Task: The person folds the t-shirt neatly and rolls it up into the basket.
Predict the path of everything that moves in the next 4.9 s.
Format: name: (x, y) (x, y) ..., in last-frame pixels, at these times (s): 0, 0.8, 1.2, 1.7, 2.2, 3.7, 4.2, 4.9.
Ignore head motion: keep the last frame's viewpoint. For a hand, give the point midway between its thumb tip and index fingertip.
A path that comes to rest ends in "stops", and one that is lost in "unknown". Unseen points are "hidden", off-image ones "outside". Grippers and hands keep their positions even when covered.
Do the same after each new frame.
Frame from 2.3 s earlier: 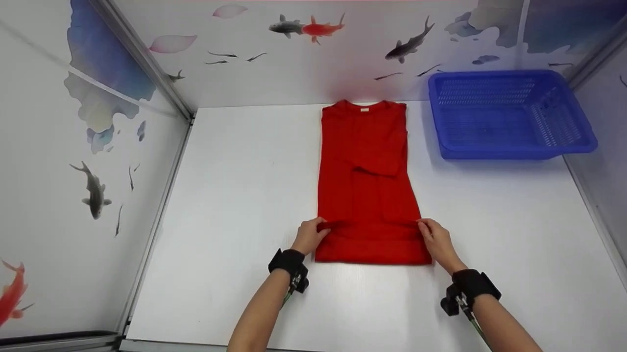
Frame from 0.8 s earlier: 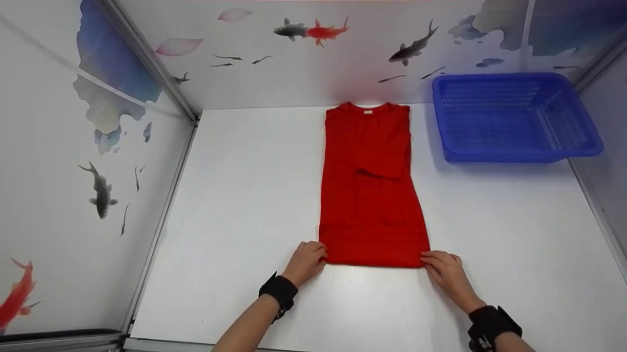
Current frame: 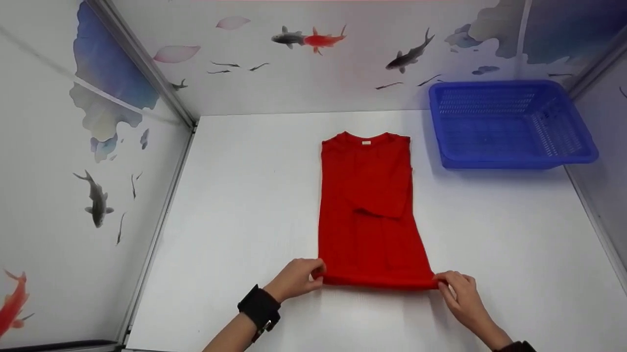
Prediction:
red t-shirt: (371, 212) (369, 203) stops
right hand: (439, 281) (420, 228) (418, 228) (425, 237) (426, 268) (431, 230) (420, 210) (418, 208)

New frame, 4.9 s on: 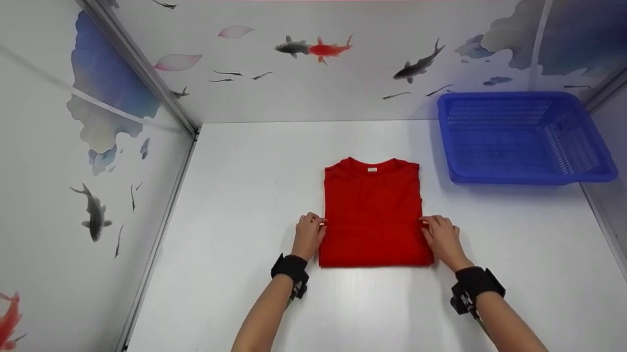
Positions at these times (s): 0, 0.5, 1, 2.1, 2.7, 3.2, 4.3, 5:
red t-shirt: (374, 214) (374, 215) (374, 215) (374, 226) (373, 221) (374, 220) (373, 221) (374, 237)
left hand: (331, 224) (335, 259) (334, 261) (331, 242) (331, 215) (331, 215) (333, 246) (333, 254)
right hand: (424, 225) (425, 261) (425, 259) unknown

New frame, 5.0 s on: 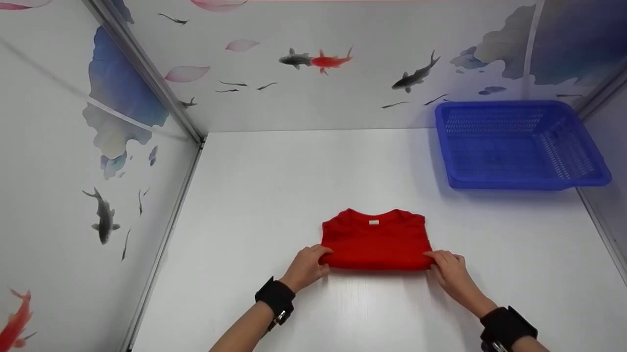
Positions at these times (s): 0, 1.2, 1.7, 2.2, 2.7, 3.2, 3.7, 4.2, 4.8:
red t-shirt: (375, 241) (375, 225) (374, 226) (374, 227) (373, 227) (395, 211) (437, 177) (490, 151) (521, 144)
left hand: (335, 257) (338, 209) (333, 218) (339, 226) (339, 221) (359, 208) (394, 174) (441, 151) (472, 145)
right hand: (431, 259) (421, 205) (428, 218) (417, 235) (418, 233) (442, 216) (487, 184) (543, 156) (570, 146)

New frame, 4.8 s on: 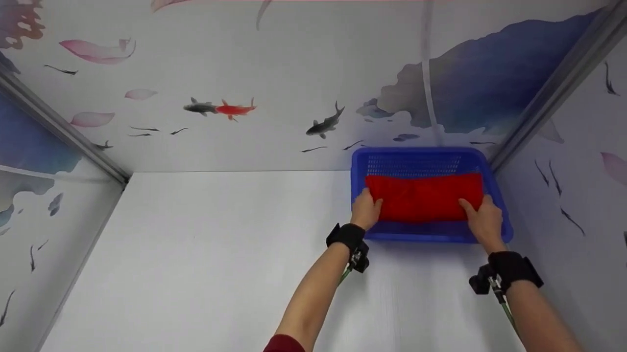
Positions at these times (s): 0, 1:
red t-shirt: (425, 198) (424, 215)
right hand: (471, 201) (467, 214)

